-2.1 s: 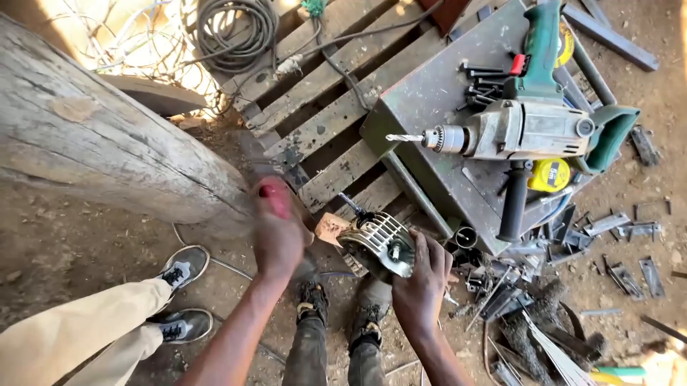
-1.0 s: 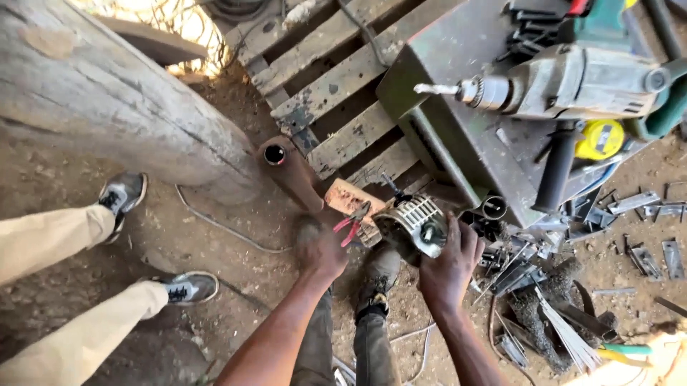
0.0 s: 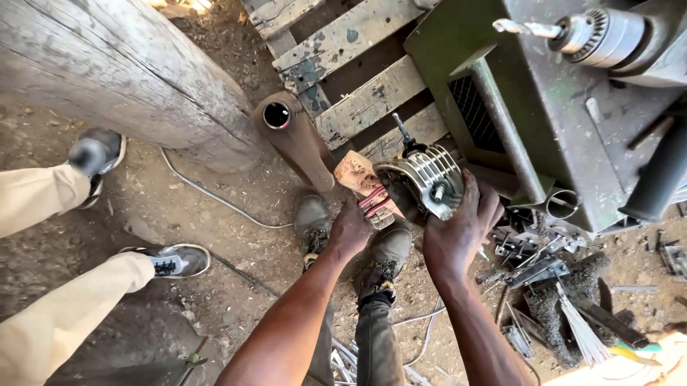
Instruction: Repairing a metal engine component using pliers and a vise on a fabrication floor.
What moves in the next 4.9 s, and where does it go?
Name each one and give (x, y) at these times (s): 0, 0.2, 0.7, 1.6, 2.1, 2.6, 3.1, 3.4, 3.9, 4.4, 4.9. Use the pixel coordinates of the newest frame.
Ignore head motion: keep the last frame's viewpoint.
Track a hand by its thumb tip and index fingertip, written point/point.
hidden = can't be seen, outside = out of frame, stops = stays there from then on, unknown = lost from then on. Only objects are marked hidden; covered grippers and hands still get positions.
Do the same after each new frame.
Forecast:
finned metal engine cylinder head: (423, 184) (398, 178) (391, 181) (389, 185) (384, 182) stops
red-handled pliers: (375, 200) (456, 198) stops
thin pale welding rod: hidden hidden (283, 116) (164, 131) (278, 160) (284, 160) (291, 159) stops
left hand: (365, 224)/(361, 209) (348, 227)/(349, 222) (287, 125)/(287, 115) (20, 162)/(42, 150) (217, 171)/(220, 166) (223, 172)/(227, 166) (234, 172)/(241, 169) (231, 174)/(233, 169) (235, 173)/(235, 167) (235, 174)/(237, 169) (236, 173)/(242, 168)
right hand: (448, 229)/(470, 176) (401, 204)/(438, 168) (400, 212)/(418, 176) (414, 231)/(420, 175) (412, 227)/(424, 174) (411, 227)/(420, 174) stops

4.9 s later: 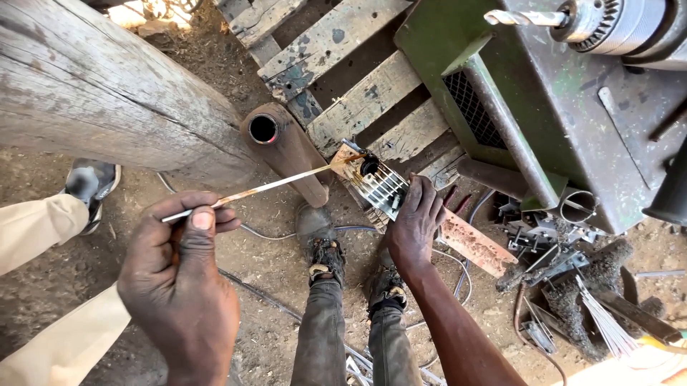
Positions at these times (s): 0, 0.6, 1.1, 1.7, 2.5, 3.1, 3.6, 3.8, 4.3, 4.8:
thin pale welding rod: (262, 188) (262, 189) (267, 189) (253, 197) (239, 133) (250, 125) (211, 184) (189, 218) (256, 196) (258, 196)
left hand: (200, 211)/(207, 204) (199, 213)/(202, 206) (207, 211)/(212, 206) (197, 222)/(197, 214) (206, 138)/(214, 129) (230, 124)/(236, 118) unknown

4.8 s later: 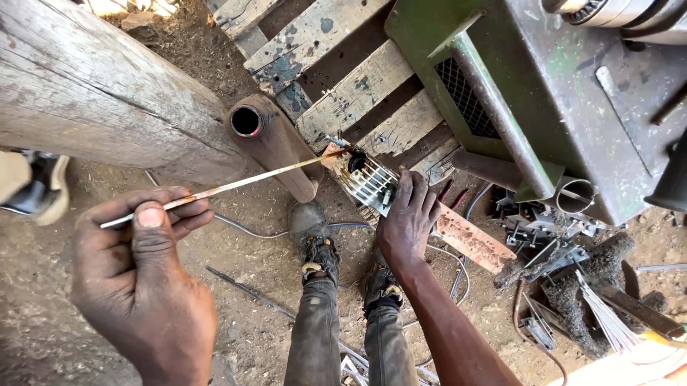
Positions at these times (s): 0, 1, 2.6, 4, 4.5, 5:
finned metal engine cylinder head: (369, 182) (370, 182) (368, 180) (369, 180) (392, 180) (443, 280)
thin pale welding rod: (225, 188) (168, 192) (135, 189) (119, 163) hidden hidden
left hand: (152, 203)/(154, 203) (72, 215)/(85, 210) outside outside/(5, 196) unknown
right hand: (400, 221)/(404, 168) (399, 221)/(405, 168) (398, 222)/(402, 165) (401, 220)/(405, 167) (416, 221)/(421, 169) (446, 308)/(482, 274)

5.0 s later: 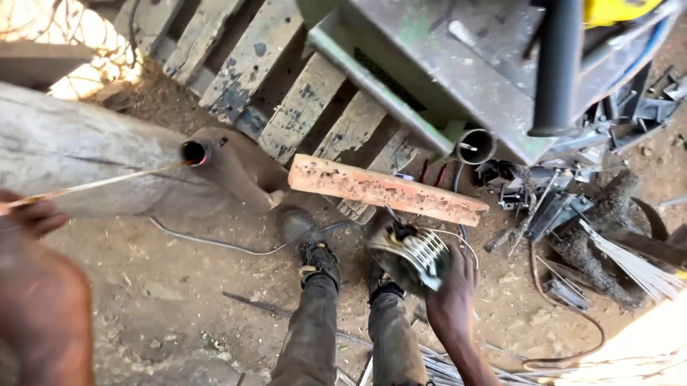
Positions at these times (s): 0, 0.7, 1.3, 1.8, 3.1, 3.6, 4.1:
finned metal engine cylinder head: (410, 257) (498, 320) (462, 330) (490, 334) hidden hidden hidden
red-handled pliers: (434, 174) (434, 174) (445, 172) (457, 170) hidden hidden hidden
reddish wooden plank with drill holes: (386, 191) (399, 191) (360, 178) stops
right hand: (417, 284)/(447, 244) (494, 341)/(546, 333) (472, 366)/(499, 361) (499, 374)/(534, 361) unknown

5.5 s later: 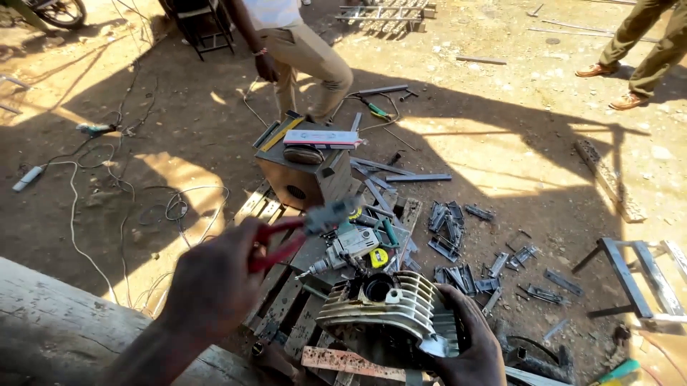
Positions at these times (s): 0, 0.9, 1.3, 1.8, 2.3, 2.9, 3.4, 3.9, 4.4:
finned metal engine cylinder head: (381, 316) (366, 338) (373, 337) (370, 335) (376, 344) (393, 344) (420, 354) (428, 380) outside
red-handled pliers: (306, 228) (330, 259) (334, 257) (245, 145) (129, 205) (267, 323) (315, 319) (336, 310) (336, 325)
left hand: (269, 255)/(264, 234) (288, 297)/(273, 273) (283, 284)/(268, 263) (251, 217)/(231, 196) (263, 254)/(255, 236) (271, 355)/(288, 329) (282, 349)/(304, 290) (276, 333)/(319, 278) (271, 353)/(312, 282)
right hand: (413, 344)/(437, 285) (398, 365)/(423, 295) (403, 363)/(428, 298) (407, 366)/(430, 299) (411, 367)/(431, 302) (413, 369)/(418, 316) (463, 385)/(466, 313) outside/(468, 328) outside/(463, 337)

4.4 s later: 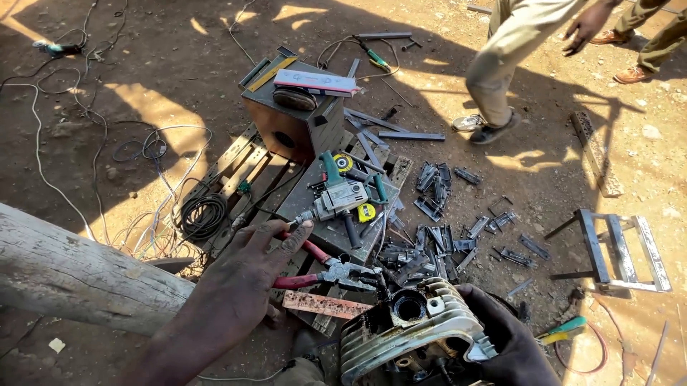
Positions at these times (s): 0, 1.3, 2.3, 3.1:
finned metal engine cylinder head: (413, 338) (401, 380) outside (391, 359)
red-handled pliers: (327, 272) (307, 326) (306, 342) (302, 331)
left hand: (259, 295)/(305, 228) (283, 337)/(291, 313) (262, 358)/(281, 330) (282, 342)/(286, 326)
right hand: (444, 361)/(450, 290) outside/(432, 321) outside/(435, 328) (426, 336)/(400, 304)

